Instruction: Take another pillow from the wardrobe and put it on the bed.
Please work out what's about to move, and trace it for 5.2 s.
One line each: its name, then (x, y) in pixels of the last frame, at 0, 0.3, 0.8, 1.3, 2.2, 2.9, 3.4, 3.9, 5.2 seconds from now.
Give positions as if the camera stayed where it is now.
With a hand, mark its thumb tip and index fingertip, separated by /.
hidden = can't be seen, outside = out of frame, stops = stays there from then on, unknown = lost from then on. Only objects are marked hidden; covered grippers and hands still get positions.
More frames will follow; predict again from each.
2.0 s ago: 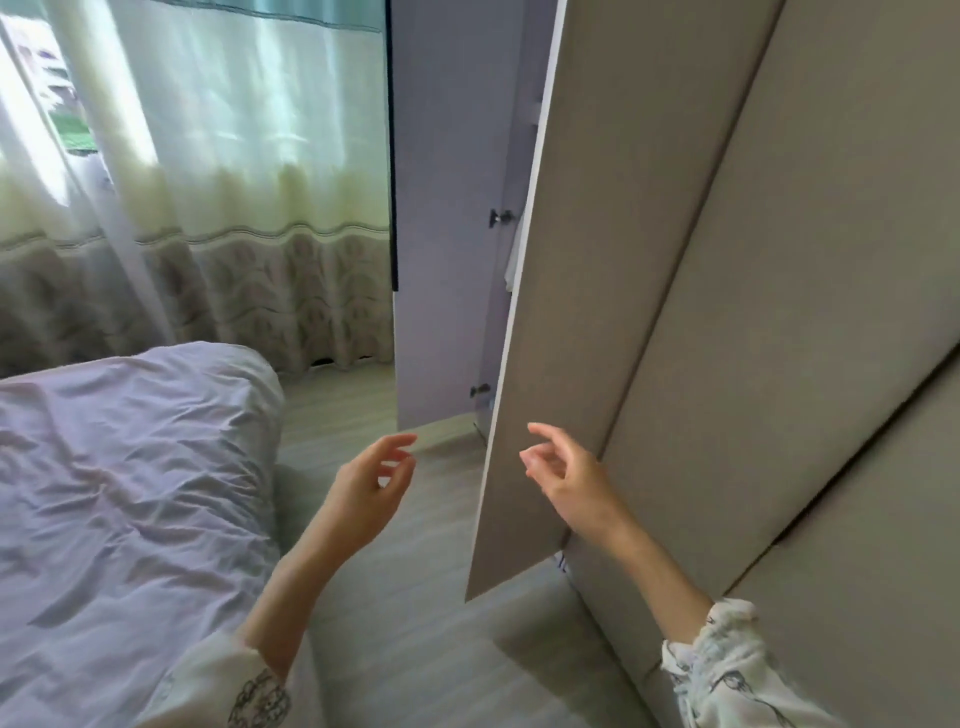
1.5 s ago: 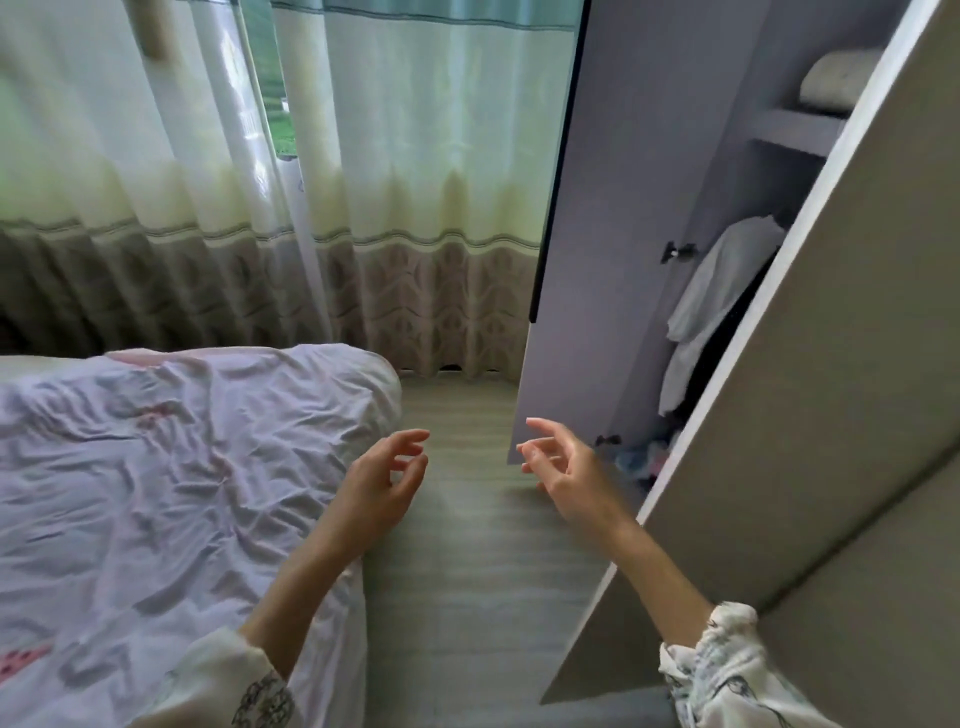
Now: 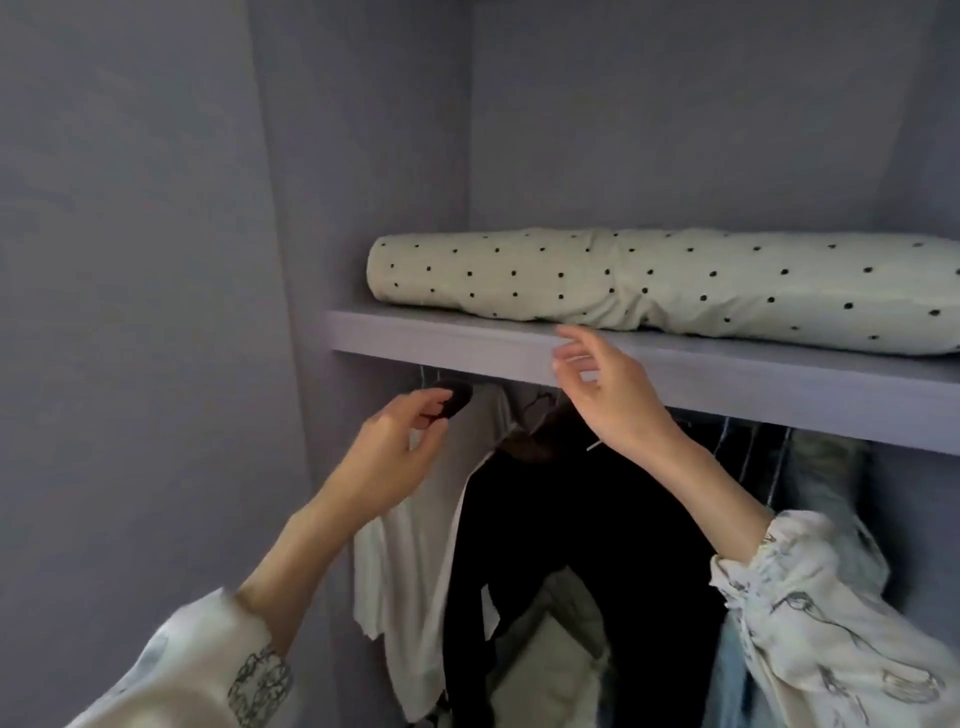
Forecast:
cream polka-dot pillow: (667, 285) (667, 285) (578, 245) (535, 243) (468, 273) (487, 246) (478, 290) (494, 344) (491, 397)
left hand: (442, 420)/(453, 391) (529, 296)/(531, 238) (547, 300)/(555, 244) (520, 320)/(530, 267) (510, 388)/(513, 306) (524, 214)/(528, 150) (499, 271)/(469, 208) (488, 349)/(454, 286) (484, 344)/(446, 258)
right hand: (550, 359)/(547, 328) (598, 299)/(606, 250) (599, 294)/(604, 252) (596, 317)/(614, 273) (610, 343)/(604, 320) (547, 344)/(590, 274) (557, 354)/(571, 279) (581, 405)/(549, 310) (688, 428)/(865, 395)

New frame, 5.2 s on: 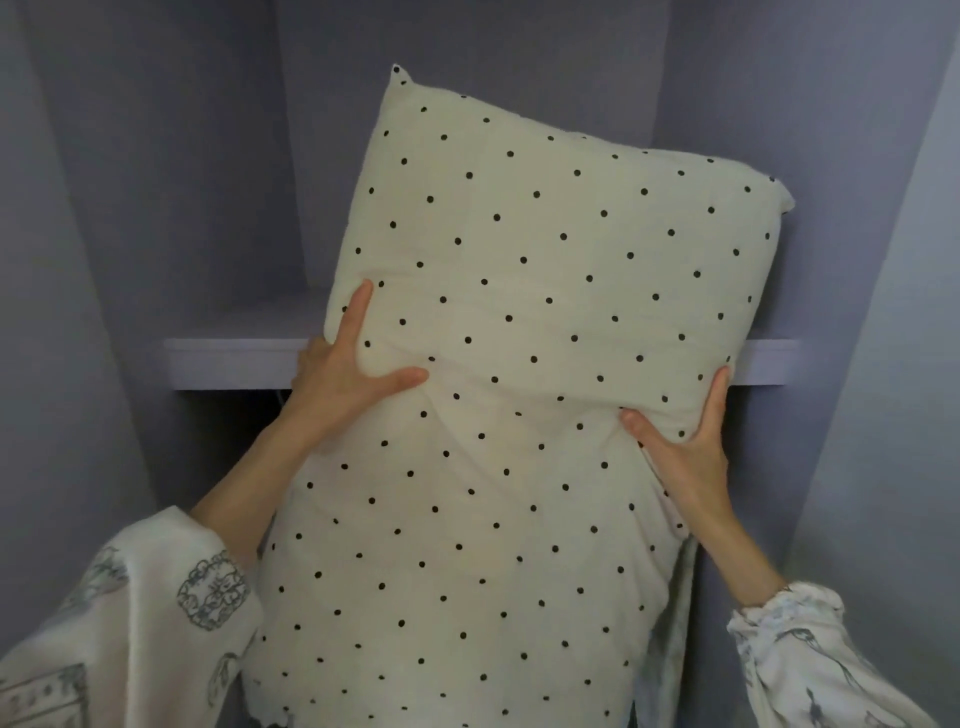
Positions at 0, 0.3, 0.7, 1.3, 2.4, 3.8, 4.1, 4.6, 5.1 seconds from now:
cream polka-dot pillow: (518, 420) (503, 497) (550, 721) hidden hidden hidden hidden hidden hidden
left hand: (434, 365)/(363, 274) (419, 421)/(344, 328) (410, 615)/(286, 496) unknown
right hand: (623, 408)/(724, 361) (628, 456)/(726, 391) (697, 613)/(775, 490) outside unknown

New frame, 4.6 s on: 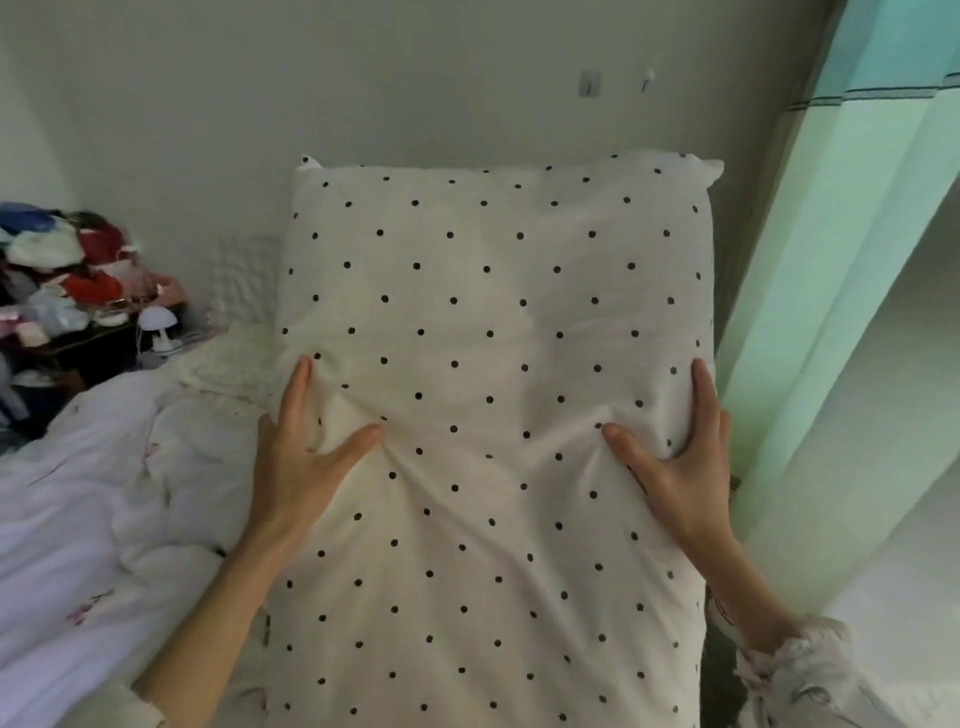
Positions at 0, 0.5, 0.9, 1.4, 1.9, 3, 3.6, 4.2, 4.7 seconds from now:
cream polka-dot pillow: (492, 458) (499, 350) (478, 299) (435, 313) (415, 336) (405, 385) (410, 382) (420, 376) (428, 369)
left hand: (380, 427)/(301, 351) (433, 328)/(378, 293) (425, 288)/(377, 268) (389, 307)/(343, 303) (379, 337)/(344, 346) (393, 401)/(364, 414) (432, 416)/(405, 436) (462, 450)/(436, 428) (473, 445)/(452, 434)
right hand: (609, 427)/(703, 354) (561, 316)/(608, 276) (517, 262)/(543, 230) (454, 281)/(465, 254) (413, 307)/(412, 293) (428, 360)/(429, 361) (466, 374)/(467, 369) (500, 381)/(486, 369) (514, 370)/(504, 370)

